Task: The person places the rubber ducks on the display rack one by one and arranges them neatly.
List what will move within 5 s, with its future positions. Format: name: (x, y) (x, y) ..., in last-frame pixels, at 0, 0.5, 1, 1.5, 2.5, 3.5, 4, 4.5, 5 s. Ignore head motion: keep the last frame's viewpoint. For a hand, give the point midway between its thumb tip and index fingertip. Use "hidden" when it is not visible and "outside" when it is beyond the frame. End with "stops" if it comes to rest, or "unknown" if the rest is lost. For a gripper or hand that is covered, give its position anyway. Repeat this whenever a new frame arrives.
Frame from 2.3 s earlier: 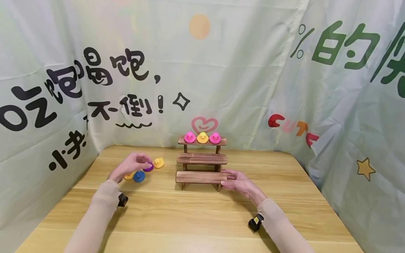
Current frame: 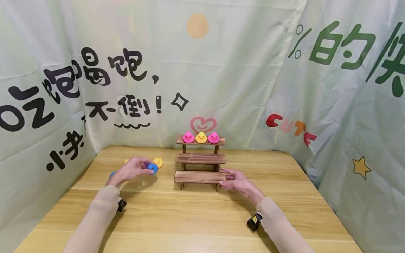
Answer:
blue rubber duck: (153, 169) (159, 164) (166, 161) (173, 157) (190, 156) (207, 156) (211, 155) stops
left hand: (156, 170) (162, 165) (171, 163) (178, 157) (194, 155) (211, 155) (216, 155) (219, 155) (219, 155)

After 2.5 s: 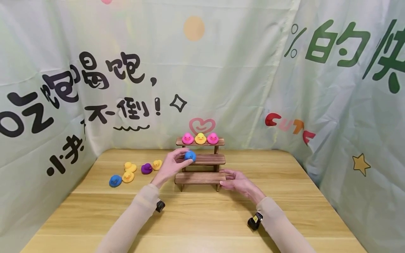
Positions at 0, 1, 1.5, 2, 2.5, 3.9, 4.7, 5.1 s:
blue rubber duck: (190, 157) (206, 156) (210, 155) stops
left hand: (194, 156) (210, 156) (215, 155) (218, 155) (218, 155) (216, 156) (196, 152) (189, 155)

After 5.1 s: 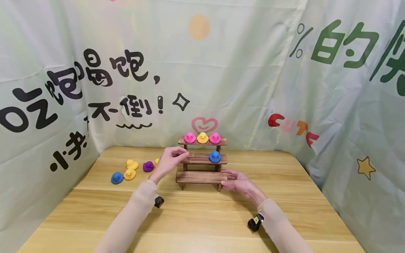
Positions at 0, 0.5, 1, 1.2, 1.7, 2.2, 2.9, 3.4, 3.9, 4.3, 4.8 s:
yellow rubber duck: (130, 174) (130, 174) (130, 174) (130, 174) (130, 174) (130, 174) (131, 174) (131, 174) (137, 169) (141, 165) (146, 164)
left hand: (191, 154) (177, 156) (168, 161) (164, 163) (153, 165) (144, 168) (133, 174) (134, 175) (139, 168) (143, 164) (148, 163)

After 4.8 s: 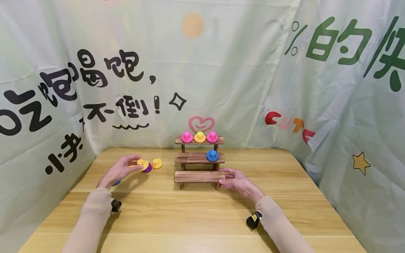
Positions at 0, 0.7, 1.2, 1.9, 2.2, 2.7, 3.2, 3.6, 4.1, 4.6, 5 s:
yellow rubber duck: (143, 164) (158, 161) (164, 160) (168, 157) (172, 157) (178, 156) (183, 156) (186, 156) (190, 155) (195, 155) (197, 156)
left hand: (145, 164) (162, 161) (167, 160) (172, 158) (176, 158) (182, 156) (186, 157) (190, 156) (195, 156) (200, 155) (203, 155)

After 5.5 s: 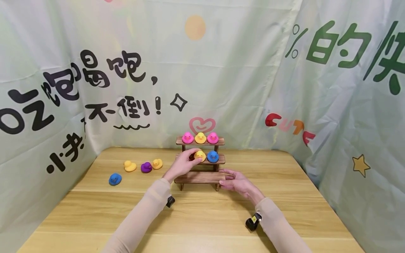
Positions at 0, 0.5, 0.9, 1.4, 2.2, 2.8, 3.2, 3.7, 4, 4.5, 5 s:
left hand: (205, 155) (205, 154) (205, 155) (201, 157) (191, 157) (174, 159) (161, 161) (148, 166) (140, 167) (125, 169) (118, 175)

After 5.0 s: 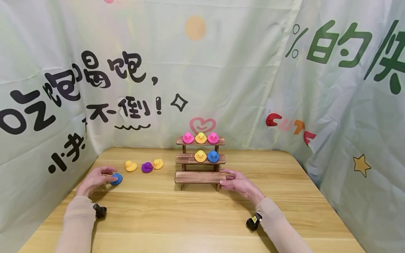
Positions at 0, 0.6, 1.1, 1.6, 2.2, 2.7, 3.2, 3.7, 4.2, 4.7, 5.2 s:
blue rubber duck: (116, 179) (117, 178) (117, 179) (121, 179) (135, 175) (144, 170) (150, 168) (155, 166) (160, 163) (166, 161) (172, 159)
left hand: (118, 175) (120, 178) (119, 180) (123, 181) (138, 177) (149, 171) (154, 168) (159, 166) (164, 163) (170, 160) (175, 159)

